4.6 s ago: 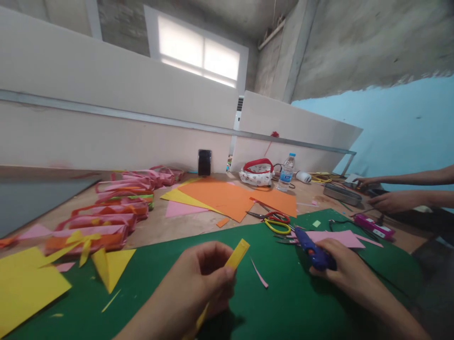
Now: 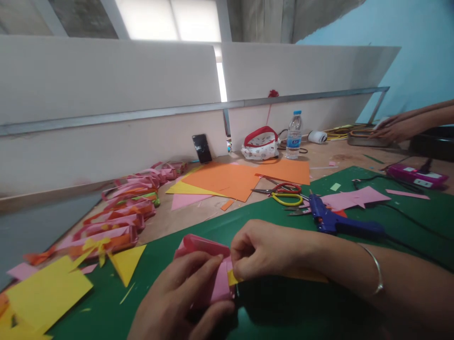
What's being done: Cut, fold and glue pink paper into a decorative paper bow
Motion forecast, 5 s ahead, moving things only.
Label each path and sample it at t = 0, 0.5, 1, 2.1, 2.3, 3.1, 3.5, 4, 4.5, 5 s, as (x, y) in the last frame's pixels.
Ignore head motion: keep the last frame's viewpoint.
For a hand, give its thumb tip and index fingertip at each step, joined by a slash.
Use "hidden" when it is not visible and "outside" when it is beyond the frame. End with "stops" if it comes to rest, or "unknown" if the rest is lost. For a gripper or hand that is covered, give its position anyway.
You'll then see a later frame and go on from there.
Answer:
right hand: (244, 277)/(243, 280) (243, 283)/(242, 284) (240, 276)/(242, 277) (254, 277)/(217, 288) (255, 272)/(222, 284) (236, 280)/(203, 245) (240, 278)/(203, 249) (236, 285)/(200, 251) (240, 279)/(196, 250) (241, 277)/(192, 251)

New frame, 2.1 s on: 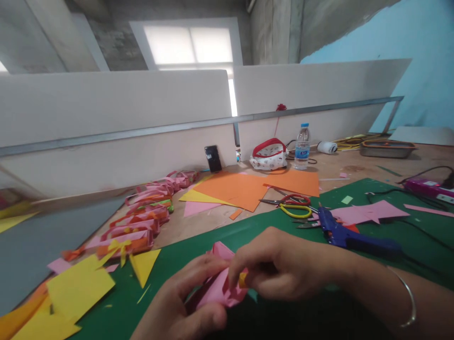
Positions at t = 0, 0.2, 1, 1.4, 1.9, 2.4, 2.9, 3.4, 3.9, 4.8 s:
yellow paper strip: (243, 279) (246, 279) (242, 287) hidden hidden hidden hidden (316, 261) (303, 268) (219, 173)
folded pink paper box: (220, 280) (222, 280) (224, 281) (224, 281) (220, 273) (222, 271) (220, 272) (213, 265) (210, 263) (202, 249)
left hand: (231, 316)/(235, 265) (237, 321)/(238, 272) (247, 320)/(242, 270) (245, 310)/(240, 274) (235, 301)/(234, 265) (234, 287)/(237, 264) (234, 288)/(238, 262) (226, 284)/(230, 260) (222, 286)/(229, 271) (205, 223)/(203, 217)
right hand: (261, 285)/(227, 292) (262, 280)/(232, 289) (244, 286)/(215, 251) (248, 285)/(214, 254) (244, 292)/(212, 256) (248, 286)/(208, 254) (249, 285)/(205, 255) (234, 292)/(211, 248) (246, 310)/(210, 242) (209, 219)/(211, 219)

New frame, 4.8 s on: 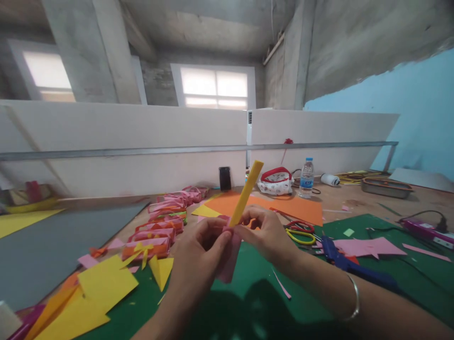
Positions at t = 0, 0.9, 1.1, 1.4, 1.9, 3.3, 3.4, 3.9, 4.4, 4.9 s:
yellow paper strip: (245, 195) (234, 283) (234, 288) (227, 285) (232, 281) (243, 214) (244, 214) (244, 222) (239, 237) (228, 290)
folded pink paper box: (228, 253) (218, 271) (219, 270) (225, 259) (225, 256) (228, 271) (227, 271) (223, 272) (221, 271) (214, 277)
left hand: (233, 232)/(229, 228) (227, 239)/(230, 236) (229, 238)/(230, 236) (231, 241)/(228, 229) (227, 236)/(234, 233) (235, 244)/(236, 243) (234, 244)/(236, 243) (231, 243)/(234, 240) (231, 244)/(230, 235) (232, 245)/(230, 239)
right hand: (234, 230)/(236, 230) (235, 239)/(225, 243) (236, 240)/(225, 244) (234, 240)/(227, 238) (238, 240)/(229, 235) (240, 245)/(234, 247) (239, 246)/(233, 248) (237, 243)/(231, 244) (235, 244)/(227, 247) (235, 249)/(226, 249)

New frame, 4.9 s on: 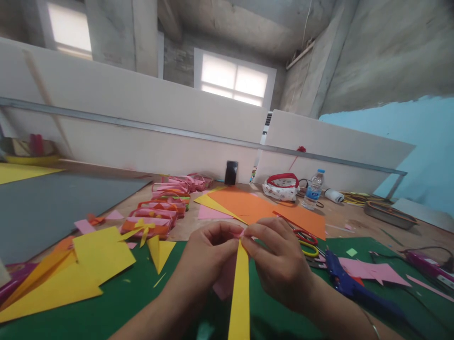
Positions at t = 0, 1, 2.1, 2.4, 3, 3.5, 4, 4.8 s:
yellow paper strip: (241, 288) (246, 240) (249, 233) (238, 228) (217, 219) (231, 210) (229, 213) (229, 214)
folded pink paper box: (226, 271) (227, 233) (219, 230) (227, 222) (226, 211) (239, 209) stops
left hand: (248, 240)/(245, 234) (242, 243)/(242, 224) (237, 247)/(249, 233) (236, 247)/(256, 226) (238, 220)/(231, 219) (230, 215)/(212, 198) (227, 215)/(219, 204) (224, 213)/(218, 208)
right hand: (251, 246)/(242, 244) (252, 241)/(249, 244) (246, 240)/(248, 245) (251, 230)/(256, 240) (248, 229)/(251, 238) (247, 234)/(245, 235) (250, 230)/(249, 236) (252, 223)/(250, 227)

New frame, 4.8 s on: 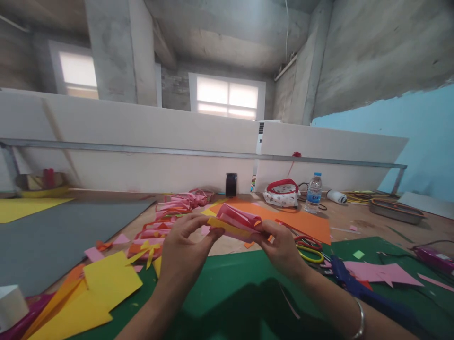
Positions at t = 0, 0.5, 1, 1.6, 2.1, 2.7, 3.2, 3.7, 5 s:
yellow paper strip: (228, 228) (229, 229) (230, 231) (223, 233) (231, 235) (232, 238) (234, 240) (234, 241) (235, 246)
folded pink paper box: (237, 221) (237, 220) (237, 220) (240, 223) (238, 224) (235, 230) (235, 233) (235, 234) (251, 235)
left hand: (222, 227)/(217, 222) (217, 227)/(211, 227) (220, 229)/(214, 229) (225, 234)/(219, 234) (229, 236)/(221, 236) (228, 235)/(216, 242) (227, 237)/(215, 237) (227, 240)/(218, 242) (242, 250)/(236, 243)
right hand: (251, 234)/(250, 238) (252, 234)/(252, 238) (255, 232)/(254, 237) (256, 229)/(254, 234) (255, 230)/(251, 233) (252, 237)/(251, 241) (249, 243)/(248, 246) (249, 241)/(251, 244) (242, 250)/(236, 249)

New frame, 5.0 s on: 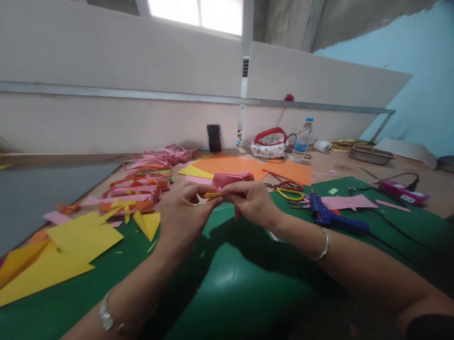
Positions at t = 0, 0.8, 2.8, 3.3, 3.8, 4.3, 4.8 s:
yellow paper strip: (214, 195) (214, 196) (222, 237) (219, 234) (217, 231) (209, 232) (210, 233)
folded pink paper box: (232, 182) (230, 183) (217, 211) (217, 209) (217, 208) (204, 210) (206, 208)
scissors with red and yellow handles: (287, 191) (287, 191) (287, 191) (287, 191) (285, 188) (260, 220) (244, 225)
left hand: (222, 197)/(216, 191) (218, 196)/(215, 196) (205, 235)/(222, 213) unknown
right hand: (223, 197)/(216, 197) (219, 195)/(214, 194) (342, 228)/(330, 212) (330, 185)/(319, 186) (282, 191)/(279, 188) (269, 228)/(261, 207) (249, 229)/(240, 212)

